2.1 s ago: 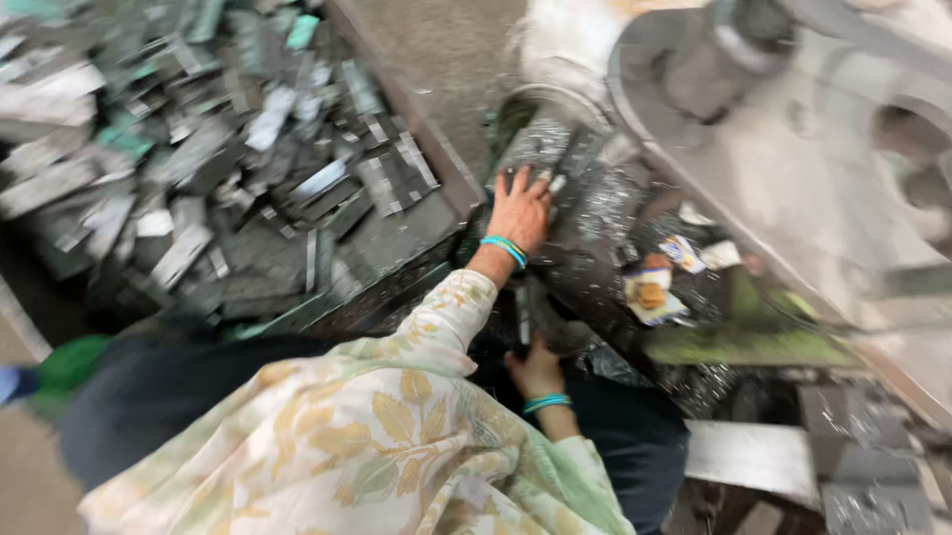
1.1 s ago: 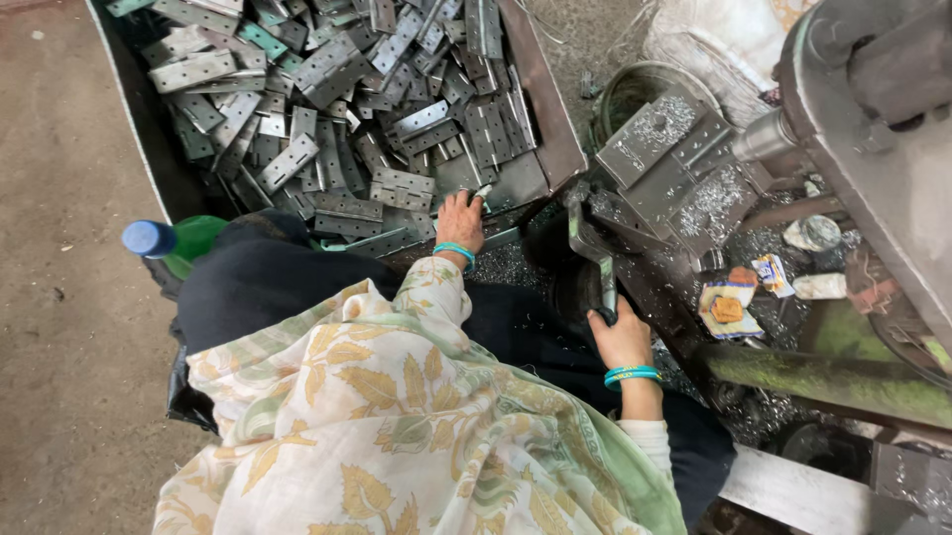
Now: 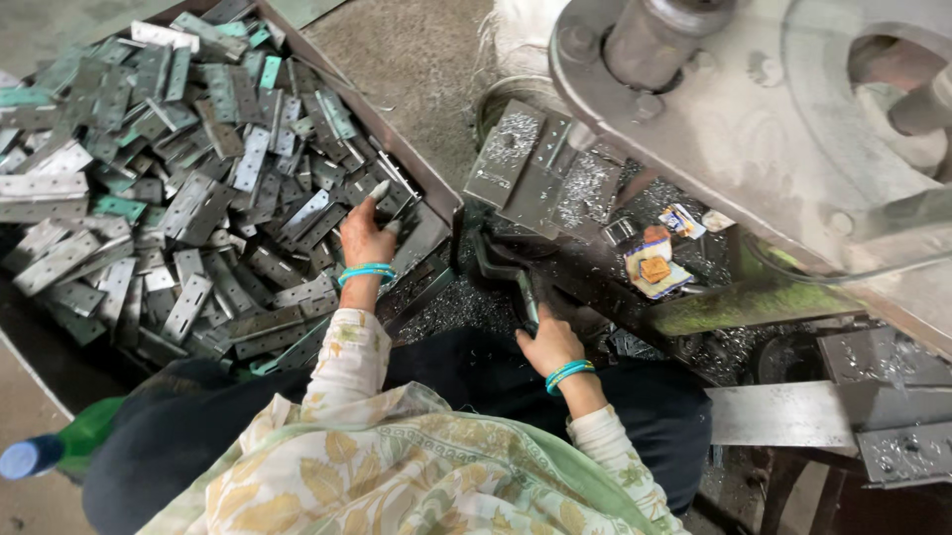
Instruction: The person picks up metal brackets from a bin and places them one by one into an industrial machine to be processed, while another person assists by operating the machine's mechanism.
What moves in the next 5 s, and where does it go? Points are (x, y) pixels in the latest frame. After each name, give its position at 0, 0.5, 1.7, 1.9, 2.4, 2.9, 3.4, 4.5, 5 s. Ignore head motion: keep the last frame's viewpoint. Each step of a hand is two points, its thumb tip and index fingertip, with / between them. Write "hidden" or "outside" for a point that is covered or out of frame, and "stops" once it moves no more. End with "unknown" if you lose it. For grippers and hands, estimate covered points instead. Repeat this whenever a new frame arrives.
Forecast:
bent metal lever with black grip: (525, 284) (528, 284) (543, 266) (548, 264) (550, 264) (547, 262) (543, 265) (537, 266) (533, 268)
steel hinge with holes: (390, 201) (544, 191) (552, 171) (556, 168) (562, 159) (555, 160) (554, 170) (550, 165) (546, 165)
left hand: (393, 225)/(380, 204) (538, 211)/(531, 188) (534, 197)/(534, 187) (536, 197)/(539, 186) (552, 196)/(543, 174) (542, 194)/(537, 175) (548, 199)/(536, 179) (521, 193)/(527, 182) (522, 191)/(526, 183)
right hand: (518, 331)/(542, 309) (520, 333)/(545, 308) (530, 314)/(556, 300) (534, 313)/(559, 298) (539, 309)/(559, 295) (534, 312)/(551, 297) (533, 309)/(549, 295) (538, 308)/(545, 300) (532, 315)/(536, 309)

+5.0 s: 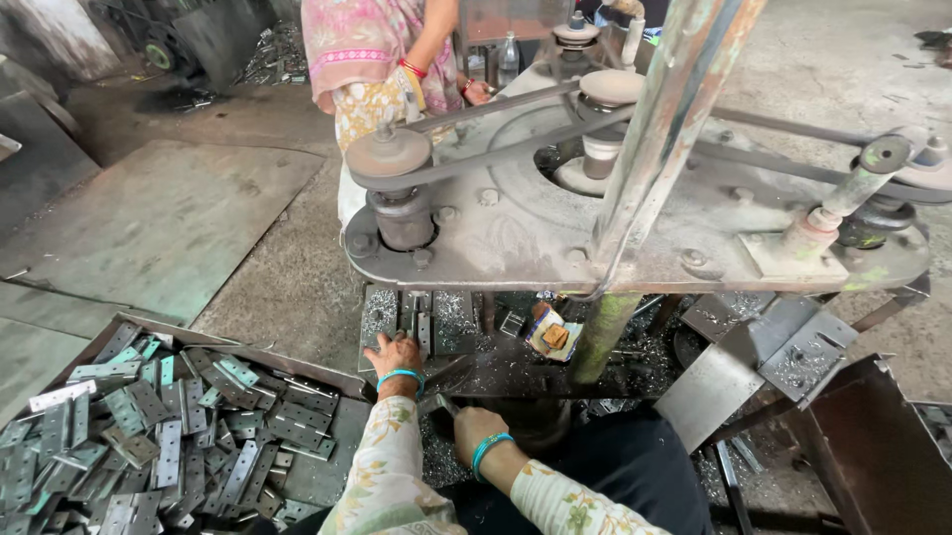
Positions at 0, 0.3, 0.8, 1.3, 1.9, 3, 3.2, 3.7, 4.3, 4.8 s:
right hand: (467, 439)/(468, 433) (469, 435)/(469, 430) (470, 433)/(470, 430) (471, 428)/(472, 423) (469, 428)/(471, 417) stops

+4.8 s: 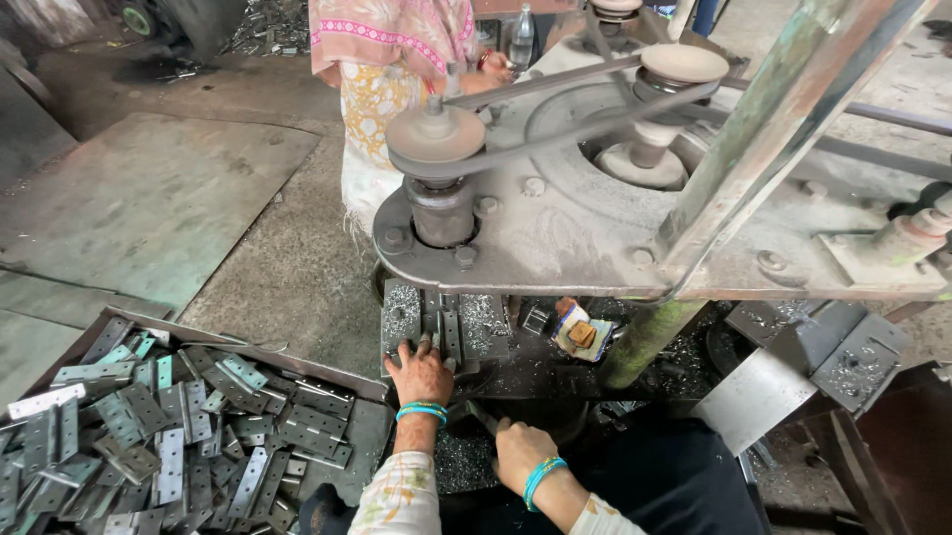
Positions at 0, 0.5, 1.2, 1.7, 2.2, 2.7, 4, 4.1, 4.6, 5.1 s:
bent metal lever with black grip: (480, 415) (482, 414) (484, 414) (483, 413) (485, 414) (485, 416) (494, 460) (489, 452) (473, 444) (470, 444)
left hand: (446, 365)/(433, 350) (448, 368)/(435, 355) (451, 364)/(436, 353) (450, 367)/(437, 354) (446, 372)/(437, 355) (448, 371)/(435, 356) (443, 373)/(438, 358) stops
right hand: (499, 460)/(509, 435) (497, 462)/(512, 437) (497, 462)/(514, 435) (500, 461)/(514, 434) (502, 462)/(517, 435) (502, 465)/(515, 431) (519, 513)/(520, 465) (512, 499)/(513, 453) (492, 482)/(502, 449) (490, 487)/(504, 453)

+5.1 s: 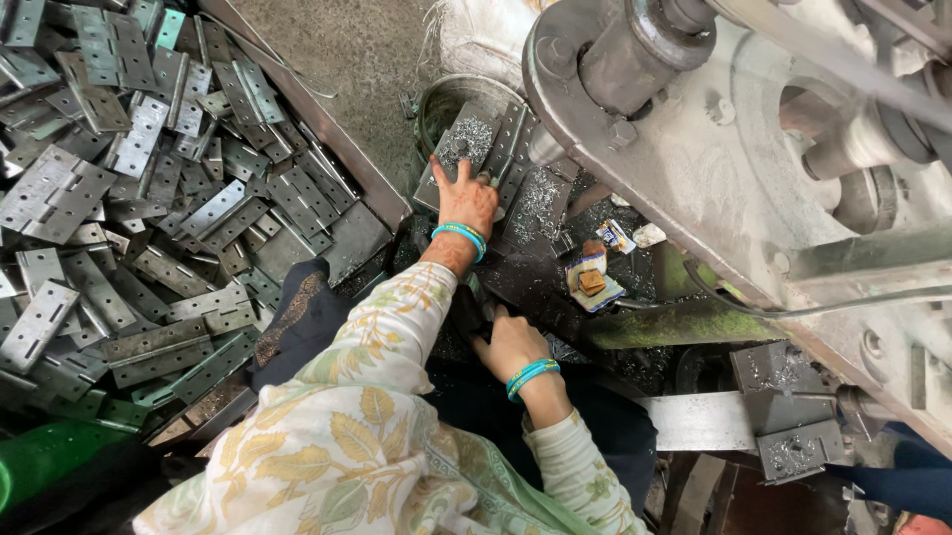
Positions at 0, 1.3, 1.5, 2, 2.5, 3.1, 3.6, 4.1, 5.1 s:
bent metal lever with black grip: (478, 293) (479, 326) (474, 321) (480, 321) (489, 298) (506, 283) (508, 293) (508, 293) (495, 293)
steel hinge with holes: (504, 160) (514, 158) (507, 153) (513, 152) (511, 149) (511, 190) (513, 213) (512, 194) (517, 169)
left hand: (486, 202)/(486, 199) (495, 194)/(494, 190) (490, 200)/(490, 192) (497, 198)/(495, 186) (496, 190)/(493, 177) (489, 228)/(493, 208) (473, 196)/(474, 179) (491, 200)/(496, 173) (496, 206)/(497, 194)
right hand: (473, 339)/(499, 318) (471, 377)/(495, 336) (467, 368)/(492, 331) (474, 375)/(496, 334) (486, 347)/(507, 308) (498, 335)/(520, 302) (521, 269)/(549, 235) (519, 245)/(517, 226) (496, 345)/(517, 308)

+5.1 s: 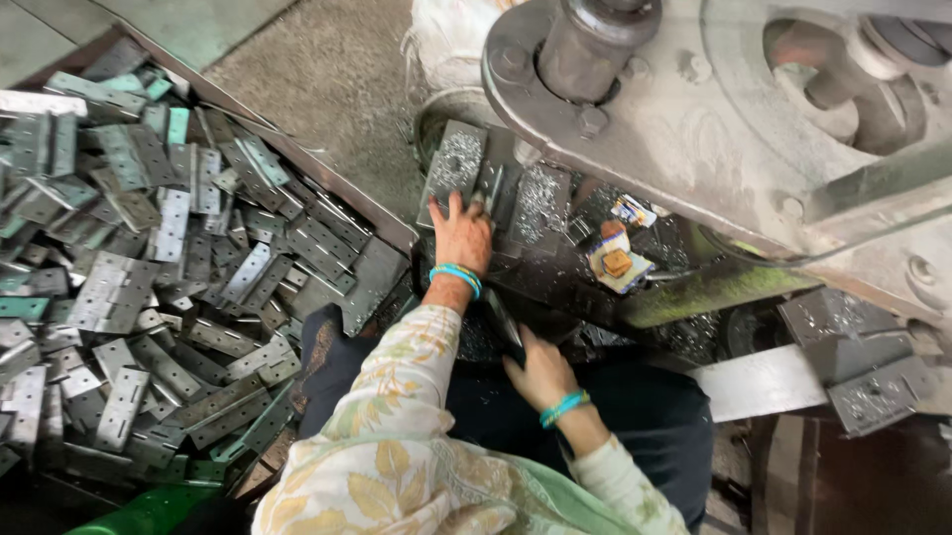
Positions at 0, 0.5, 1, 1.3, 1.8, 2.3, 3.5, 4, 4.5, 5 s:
bent metal lever with black grip: (500, 312) (498, 334) (499, 347) (497, 324) (497, 346) (494, 316) (494, 314) (495, 311) (495, 318) (489, 340)
steel hinge with holes: (497, 193) (499, 190) (496, 185) (497, 180) (496, 179) (494, 173) (494, 173) (494, 173) hidden hidden
steel hinge with holes: hidden hidden hidden hidden hidden hidden (447, 232) (477, 223) (488, 195) (483, 174)
left hand: (484, 230)/(484, 219) (484, 221)/(485, 205) (481, 225)/(480, 209) (488, 222)/(487, 206) (490, 230)/(488, 203) (305, 332)/(309, 324) (421, 250)/(439, 202) (456, 248)/(476, 221) (474, 241)/(472, 228) (482, 241)/(477, 228)
right hand: (507, 362)/(522, 323) (501, 386)/(519, 340) (495, 393)/(511, 348) (504, 369)/(516, 332) (495, 390)/(509, 345) (504, 358)/(514, 330) (502, 359)/(514, 321) (498, 361)/(512, 319) (499, 367)/(514, 320) (489, 390)/(507, 346)

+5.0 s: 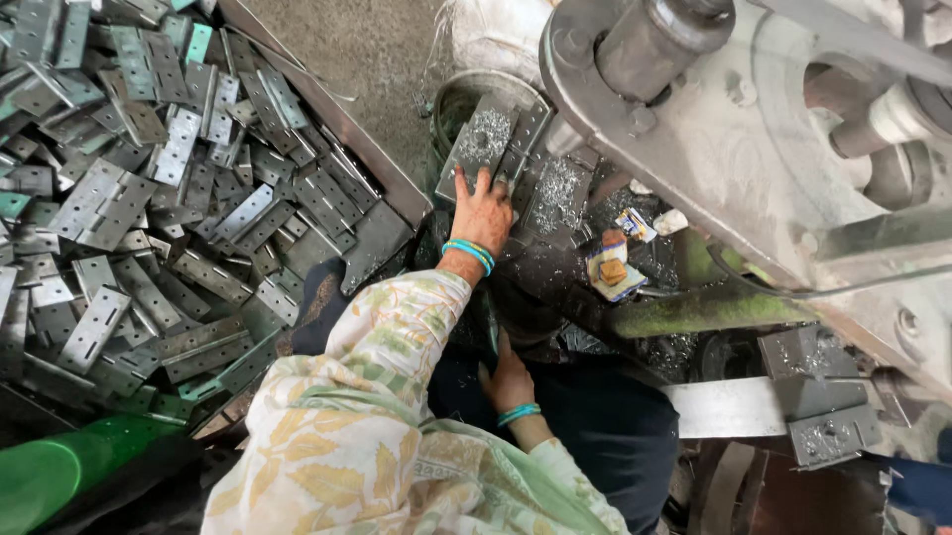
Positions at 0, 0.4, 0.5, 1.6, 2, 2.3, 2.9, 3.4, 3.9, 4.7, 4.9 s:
bent metal lever with black grip: (491, 320) (502, 306) (496, 318) (505, 300) (488, 338) (500, 309) (505, 288) (511, 295) (511, 295) (495, 317) (495, 308)
steel hinge with holes: (519, 152) (533, 145) (533, 145) (534, 145) (529, 154) (530, 150) (504, 208) (525, 228) (509, 202) (520, 175) (514, 172)
left hand: (504, 220)/(501, 206) (515, 201)/(514, 186) (514, 202)/(512, 192) (513, 197)/(513, 180) (517, 194)/(515, 171) (510, 194)/(515, 175) (484, 243)/(484, 229) (499, 217)/(490, 202) (486, 207)/(494, 174) (505, 205)/(504, 194) (503, 208)/(502, 193)
right hand: (482, 369)/(507, 328) (497, 357)/(515, 323) (485, 363)/(507, 322) (499, 347)/(521, 305) (481, 370)/(504, 332) (496, 352)/(519, 314) (501, 329)/(515, 301) (528, 272)/(552, 245) (517, 244)/(518, 219) (484, 367)/(512, 335) (489, 353)/(512, 325)

